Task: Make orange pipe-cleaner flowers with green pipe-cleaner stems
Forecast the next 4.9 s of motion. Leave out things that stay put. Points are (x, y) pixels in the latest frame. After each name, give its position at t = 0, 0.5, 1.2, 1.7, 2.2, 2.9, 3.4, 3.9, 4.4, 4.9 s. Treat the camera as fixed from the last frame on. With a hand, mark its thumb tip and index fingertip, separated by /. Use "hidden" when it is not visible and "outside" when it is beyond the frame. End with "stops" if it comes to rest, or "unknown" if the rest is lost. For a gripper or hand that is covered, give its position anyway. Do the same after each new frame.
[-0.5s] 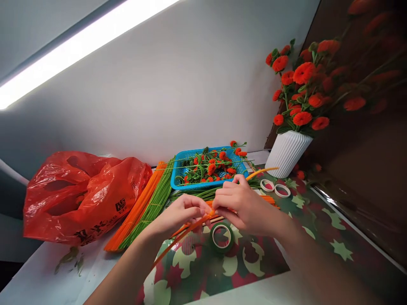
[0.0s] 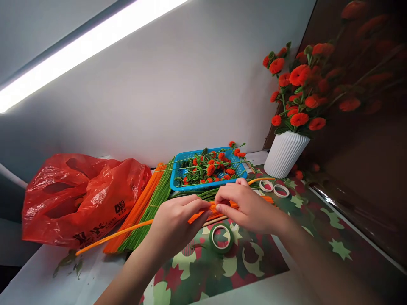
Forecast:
left hand: (208, 211)/(210, 212) (209, 208)/(209, 214) (208, 211)/(207, 219) (209, 211)/(205, 225) (205, 207)/(203, 221) (207, 210)/(202, 222) (205, 207)/(200, 218) stops
right hand: (217, 205)/(223, 213) (216, 205)/(217, 214) (221, 212)/(220, 221) (220, 212)/(219, 221) (216, 210)/(215, 212) (213, 208)/(220, 212) (217, 199)/(221, 205) (241, 184)/(242, 179) (216, 204)/(217, 212) (216, 204)/(218, 215)

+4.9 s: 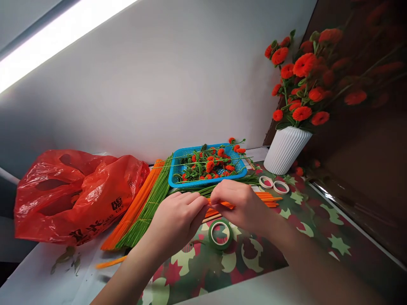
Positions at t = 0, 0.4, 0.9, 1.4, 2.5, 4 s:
left hand: (206, 205)/(201, 215) (204, 208)/(199, 222) (208, 207)/(206, 224) (209, 207)/(205, 213) (207, 202)/(203, 212) (205, 200)/(201, 213)
right hand: (215, 201)/(216, 212) (215, 204)/(216, 219) (214, 208)/(212, 220) (216, 206)/(221, 217) (211, 197)/(209, 197) (212, 201)/(214, 204)

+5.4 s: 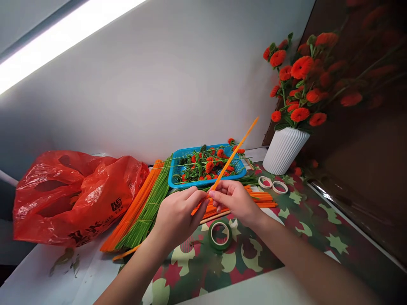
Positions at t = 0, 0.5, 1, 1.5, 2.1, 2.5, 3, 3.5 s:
long orange pipe cleaner: (209, 194) (212, 195) (224, 208) (238, 225) (232, 229) (235, 227) (236, 231) (262, 216)
left hand: (206, 200)/(204, 203) (209, 199)/(209, 211) (218, 218)/(217, 227) (232, 233)/(232, 243) (226, 234)/(228, 241) (229, 234)/(232, 234) (226, 236)/(229, 243) (221, 233)/(213, 247)
right hand: (207, 192)/(210, 196) (212, 192)/(212, 199) (223, 208)/(223, 213) (243, 224)/(240, 227) (237, 232)/(238, 233) (241, 226)/(239, 224) (239, 229)/(236, 227) (314, 209)/(311, 209)

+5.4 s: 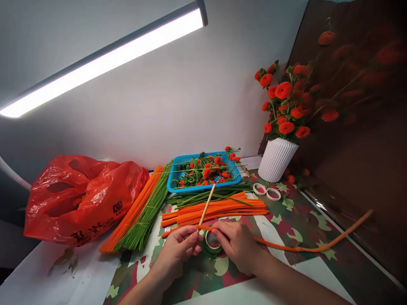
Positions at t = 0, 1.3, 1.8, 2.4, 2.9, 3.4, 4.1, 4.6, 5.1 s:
long orange pipe cleaner: (280, 247) (258, 222) (264, 222) (261, 219) (259, 220) (257, 216) (259, 211) (255, 215) (250, 214)
thin wooden stick: (204, 213) (239, 291) (217, 270) (222, 230) (233, 280) outside (234, 278) (225, 249) (218, 238)
left hand: (201, 234)/(200, 231) (218, 287)/(213, 291) (223, 272)/(219, 273) (208, 254)/(208, 255) (208, 291)/(212, 286) outside/(225, 304) (227, 292)/(226, 294) (220, 273)/(223, 272) (210, 261)/(215, 260)
right hand: (215, 229)/(214, 236) (216, 260)/(221, 265) (218, 263)/(225, 268) (227, 262)/(221, 262) (226, 280)/(226, 280) (225, 289)/(228, 290) (222, 265)/(229, 268) (223, 259)/(217, 261) (222, 258)/(217, 260)

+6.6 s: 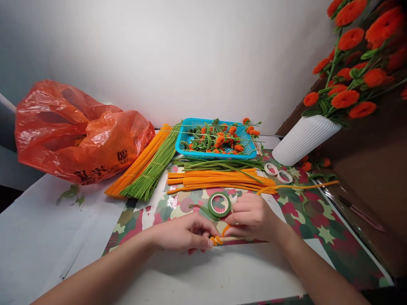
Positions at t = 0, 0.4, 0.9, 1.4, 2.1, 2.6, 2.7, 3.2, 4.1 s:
thin wooden stick: (229, 240) (225, 222) (227, 210) (224, 203) (237, 238) (226, 210) (226, 204) (233, 210) (227, 206)
left hand: (216, 249)/(223, 246) (222, 232)/(225, 235) (219, 225)/(225, 219) (222, 222)/(222, 230) (220, 240)/(220, 254) (216, 217)/(220, 224) (216, 214)/(222, 219) (213, 218)/(220, 230) (214, 213)/(218, 221)
right hand: (224, 235)/(229, 225) (226, 218)/(228, 217) (226, 212)/(225, 213) (226, 215)/(224, 217) (226, 233)/(227, 229) (228, 207)/(223, 210) (229, 205)/(223, 208) (231, 221)/(227, 219) (230, 202)/(228, 207)

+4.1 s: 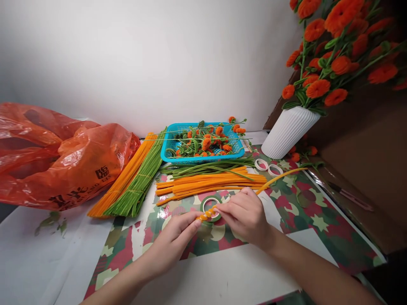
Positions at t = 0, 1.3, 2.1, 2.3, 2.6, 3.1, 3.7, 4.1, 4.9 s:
long orange pipe cleaner: (256, 194) (243, 198) (238, 196) (237, 197) (225, 216) (221, 215) (218, 203) (215, 197) (227, 222)
thin wooden stick: (218, 210) (218, 220) (211, 201) (214, 201) (221, 223) (218, 223) (214, 206) (211, 200) (223, 224)
left hand: (204, 221)/(210, 227) (199, 228)/(206, 236) (197, 213)/(209, 212) (196, 215)/(208, 215) (197, 233)/(208, 237) (196, 230)/(203, 234) (198, 221)/(209, 218) (195, 209)/(191, 223) (198, 231)/(210, 238)
right hand: (219, 207)/(218, 212) (214, 213)/(217, 214) (218, 206)/(215, 205) (219, 208)/(217, 208) (222, 220)/(220, 217) (220, 217)/(221, 215) (223, 200)/(219, 200) (223, 201)/(217, 199) (227, 220)/(227, 215)

